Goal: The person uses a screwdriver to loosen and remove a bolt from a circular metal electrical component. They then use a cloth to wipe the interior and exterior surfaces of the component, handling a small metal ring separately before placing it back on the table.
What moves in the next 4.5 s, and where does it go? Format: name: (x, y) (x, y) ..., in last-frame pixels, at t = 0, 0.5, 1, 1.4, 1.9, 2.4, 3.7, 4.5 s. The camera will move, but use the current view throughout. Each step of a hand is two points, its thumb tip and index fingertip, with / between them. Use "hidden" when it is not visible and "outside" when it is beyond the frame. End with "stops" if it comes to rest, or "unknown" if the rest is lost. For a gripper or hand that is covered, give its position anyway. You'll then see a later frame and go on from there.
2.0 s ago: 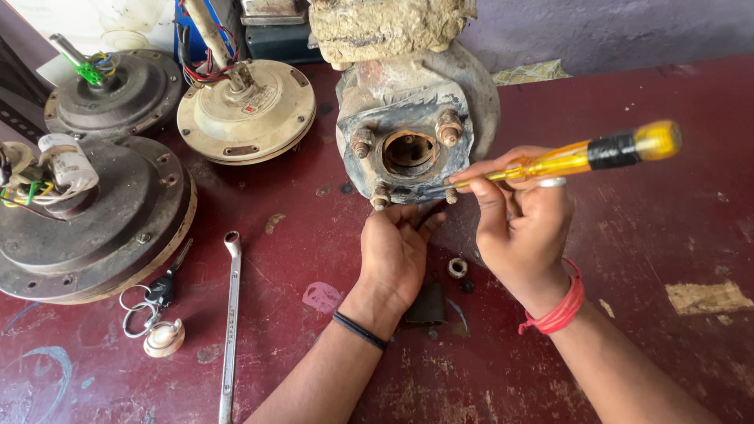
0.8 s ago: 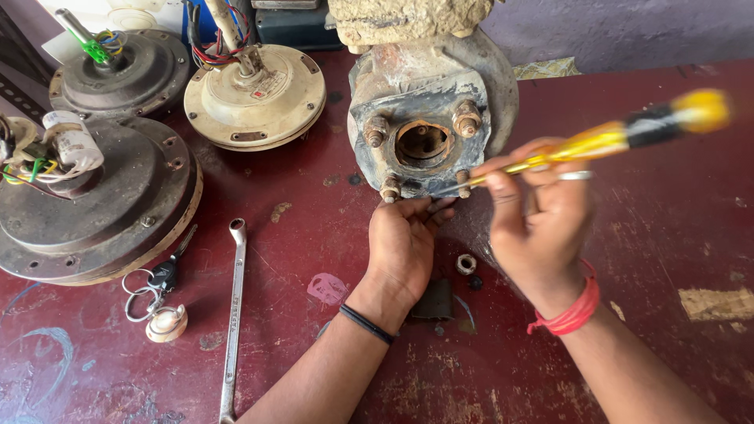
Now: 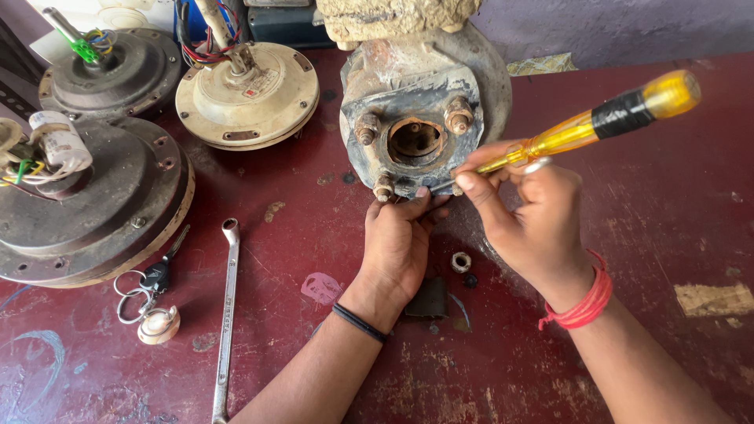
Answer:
yellow screwdriver with black tape: (556, 139) (553, 144) (570, 153) (567, 154) (556, 153) (557, 156) (567, 164) (542, 171)
left hand: (422, 188)/(422, 174) (416, 187)/(422, 174) (416, 187)/(423, 173) (416, 187)/(421, 172) (416, 186)/(421, 173) (416, 187)/(422, 173) (407, 191)/(419, 180) (413, 205)/(422, 187)
right hand: (463, 176)/(468, 165) (462, 175)/(464, 175) (468, 169)/(470, 171) (468, 176)/(469, 173) (461, 171)/(463, 175) (460, 170)/(462, 169) (463, 176)/(469, 178) (458, 182)/(461, 182)

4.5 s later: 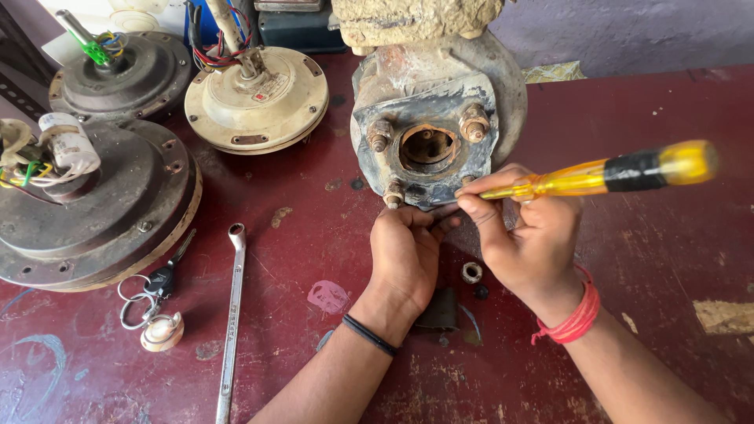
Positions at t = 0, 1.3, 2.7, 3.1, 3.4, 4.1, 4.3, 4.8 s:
yellow screwdriver with black tape: (560, 183) (589, 162) (573, 168) (578, 172) (581, 168) (545, 173) (563, 166) (567, 166)
left hand: (423, 213)/(433, 196) (425, 212)/(431, 191) (424, 212)/(433, 195) (425, 213)/(428, 193) (425, 212)/(430, 194) (424, 206)/(433, 192) (420, 198)/(431, 188) (433, 202)/(430, 178)
right hand: (472, 192)/(476, 192) (493, 180)/(494, 172) (478, 178)/(479, 173) (480, 173)/(479, 175) (478, 176)/(478, 176) (464, 187)/(464, 188) (472, 179)/(470, 183) (475, 184)/(482, 187)

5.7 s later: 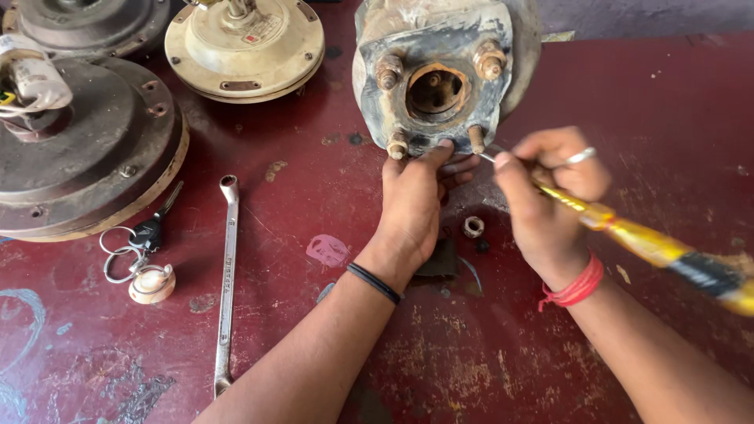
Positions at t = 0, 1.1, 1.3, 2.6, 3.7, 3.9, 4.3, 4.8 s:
yellow screwdriver with black tape: (611, 225) (613, 215) (608, 217) (597, 226) (598, 225) (593, 227) (607, 226) (587, 237)
right hand: (507, 157)/(523, 160) (492, 159)/(503, 167) (490, 161)/(498, 155) (481, 163)/(495, 171) (479, 158)/(495, 171) (479, 154)/(494, 169) (490, 148)/(501, 154) (482, 158)/(499, 168)

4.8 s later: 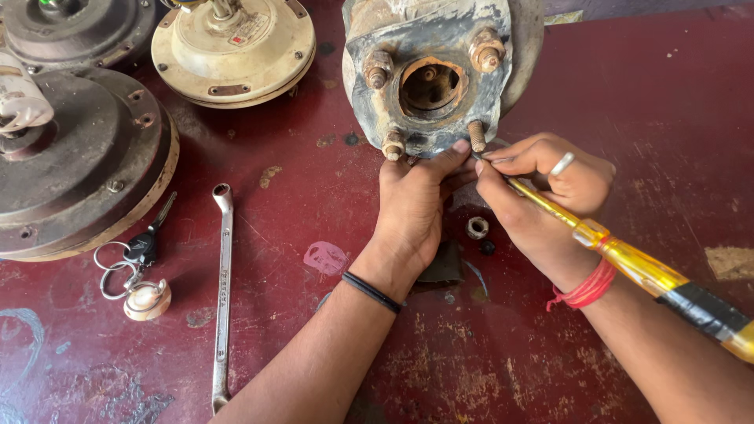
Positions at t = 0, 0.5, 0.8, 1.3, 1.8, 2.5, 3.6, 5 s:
yellow screwdriver with black tape: (604, 244) (627, 245) (623, 227) (628, 223) (620, 224) (630, 219) (650, 202) (677, 342)
left hand: (462, 146)/(456, 134) (461, 148)/(452, 134) (456, 146)/(460, 135) (452, 150)/(457, 138) (449, 148)/(455, 135) (449, 149)/(460, 134) (461, 159)/(440, 133) (452, 156)/(456, 140)
right hand: (485, 159)/(503, 170) (495, 147)/(513, 166) (502, 145)/(516, 157) (501, 134)/(516, 155) (496, 141)/(508, 158) (499, 142)/(514, 151) (562, 94)/(575, 115) (553, 178)/(576, 165)

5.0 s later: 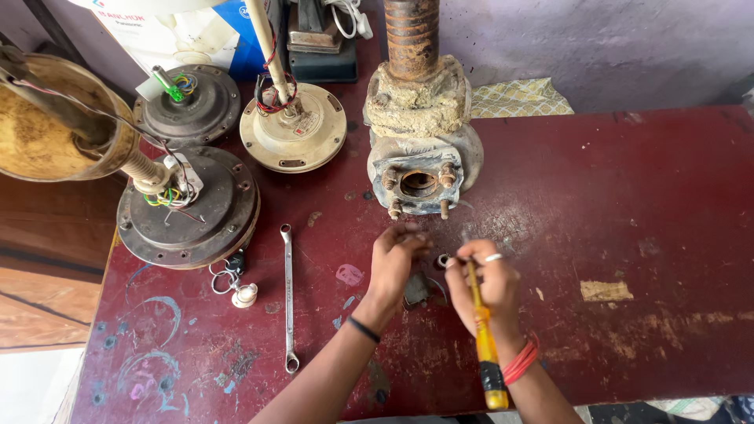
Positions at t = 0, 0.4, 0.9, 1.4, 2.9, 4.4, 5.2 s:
yellow screwdriver with black tape: (482, 324) (410, 318) (418, 273) (460, 263) (471, 227) (454, 249) (452, 243)
left hand: (415, 239)/(418, 228) (412, 229)/(426, 241) (380, 219)/(391, 224) (418, 215)/(431, 220) (419, 198)/(426, 208) (409, 202)/(421, 204) (409, 201)/(420, 203)
right hand: (451, 260)/(458, 257) (423, 276)/(414, 254) (418, 279)/(419, 265) (446, 262)/(448, 238) (472, 236)/(455, 221) (445, 255)/(438, 233) (447, 252)/(437, 234)

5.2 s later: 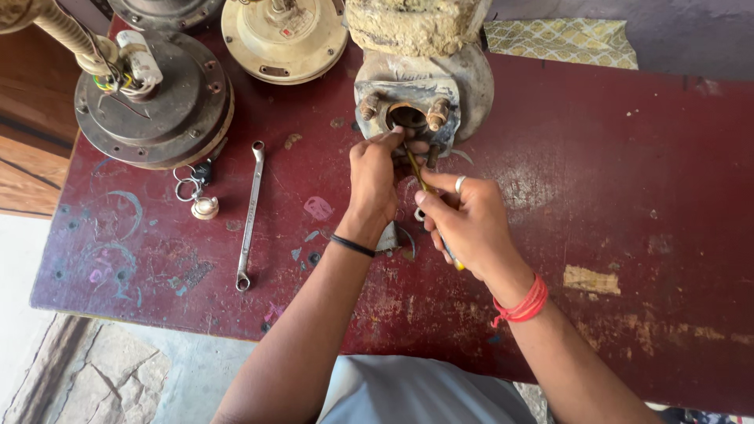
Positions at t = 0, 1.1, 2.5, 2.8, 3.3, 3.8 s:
yellow screwdriver with black tape: (429, 192) (467, 176) (445, 180) (447, 183) (442, 190) (442, 199)
left hand: (396, 132)/(410, 138) (410, 134)/(419, 143) stops
right hand: (419, 200)/(416, 178) (465, 192)/(458, 164) (453, 197)/(447, 180) (449, 199)/(444, 179) (441, 201)/(438, 183) (440, 205)/(439, 187)

